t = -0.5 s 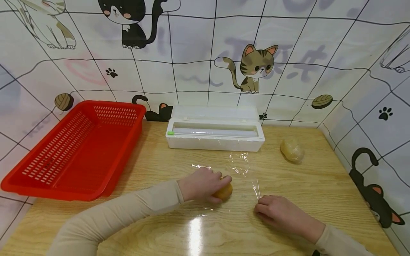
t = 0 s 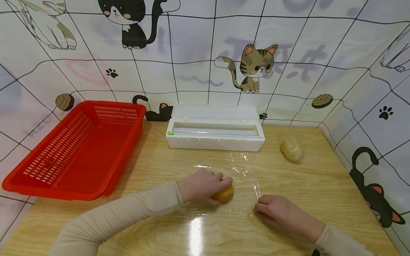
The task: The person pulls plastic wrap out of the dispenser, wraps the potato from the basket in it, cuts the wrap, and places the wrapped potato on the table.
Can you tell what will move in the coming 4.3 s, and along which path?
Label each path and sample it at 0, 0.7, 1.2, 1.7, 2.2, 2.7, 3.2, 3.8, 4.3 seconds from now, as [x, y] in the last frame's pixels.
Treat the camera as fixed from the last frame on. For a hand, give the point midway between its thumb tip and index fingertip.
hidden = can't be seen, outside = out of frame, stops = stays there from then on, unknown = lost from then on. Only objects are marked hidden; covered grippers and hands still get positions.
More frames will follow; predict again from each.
yellow-orange potato: [222, 192] [220, 186] [219, 185] [218, 183] [218, 183] [218, 183] [218, 183] [218, 183] [217, 179]
clear plastic wrap sheet: [223, 178] [222, 178] [222, 178] [220, 178] [220, 176] [217, 173] stops
left hand: [226, 194] [226, 190] [221, 185] [195, 211] [183, 207] [181, 200] [183, 184] [186, 176] [186, 175]
right hand: [260, 214] [260, 214] [260, 214] [260, 206] [262, 193] [258, 183] [258, 179] [255, 175] [256, 175]

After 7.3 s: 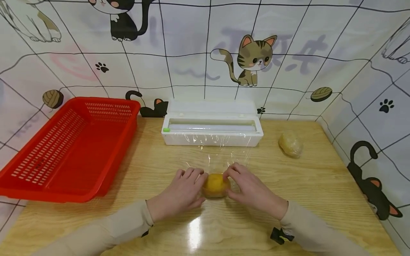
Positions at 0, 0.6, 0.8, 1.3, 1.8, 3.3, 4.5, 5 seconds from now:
yellow-orange potato: [216, 185] [216, 185] [217, 184] [216, 179] [214, 175] [214, 165] [212, 159] [212, 157]
clear plastic wrap sheet: [215, 169] [215, 169] [216, 169] [216, 165] [214, 161] [215, 154] stops
left hand: [209, 188] [213, 182] [212, 182] [213, 185] [212, 178] [211, 168] [210, 157] [211, 154]
right hand: [228, 186] [222, 179] [222, 178] [222, 173] [220, 176] [219, 167] [216, 162] [217, 158]

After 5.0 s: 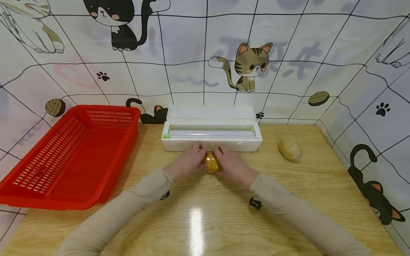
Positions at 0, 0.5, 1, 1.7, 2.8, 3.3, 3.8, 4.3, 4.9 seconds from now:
left hand: [210, 159] [214, 159] [213, 155] [181, 138] [172, 138] stops
right hand: [216, 163] [215, 164] [215, 161] [219, 159] [185, 143] [171, 137] [170, 138] [190, 137] [229, 138]

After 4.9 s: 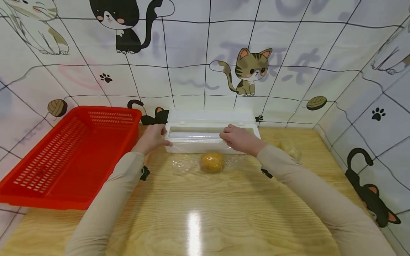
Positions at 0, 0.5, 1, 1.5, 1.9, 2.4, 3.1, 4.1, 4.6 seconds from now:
left hand: [172, 140] [171, 140] [172, 139] [171, 139] [171, 139] [171, 138] [172, 139] [201, 152] [202, 157]
right hand: [229, 140] [261, 142] [258, 143] [239, 139] [254, 138] [227, 143] [227, 146] [226, 152] [225, 159]

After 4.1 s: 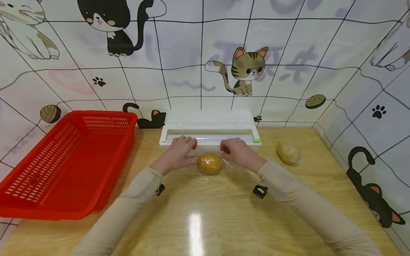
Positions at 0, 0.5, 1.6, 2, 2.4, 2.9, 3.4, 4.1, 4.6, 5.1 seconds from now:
clear plastic wrap sheet: [209, 161] [209, 163] [210, 162] [209, 162] [207, 161] [208, 163] [213, 166] [218, 172] stops
left hand: [199, 155] [200, 160] [199, 164] [195, 163] [194, 163] [194, 161] [209, 159] [211, 163] stops
right hand: [224, 154] [224, 161] [224, 165] [224, 165] [220, 161] [224, 163] [229, 174] [227, 177] [227, 175] [227, 173]

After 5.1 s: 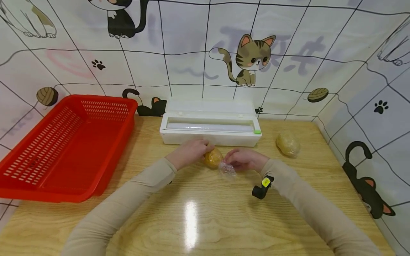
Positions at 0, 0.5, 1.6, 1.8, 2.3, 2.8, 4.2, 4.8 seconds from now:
clear plastic wrap sheet: [218, 161] [217, 160] [217, 157] [216, 157] [215, 155] [215, 155] [211, 152] [212, 151]
right hand: [227, 163] [227, 158] [223, 155] [221, 153] [220, 150] [222, 149] [216, 151] [219, 148]

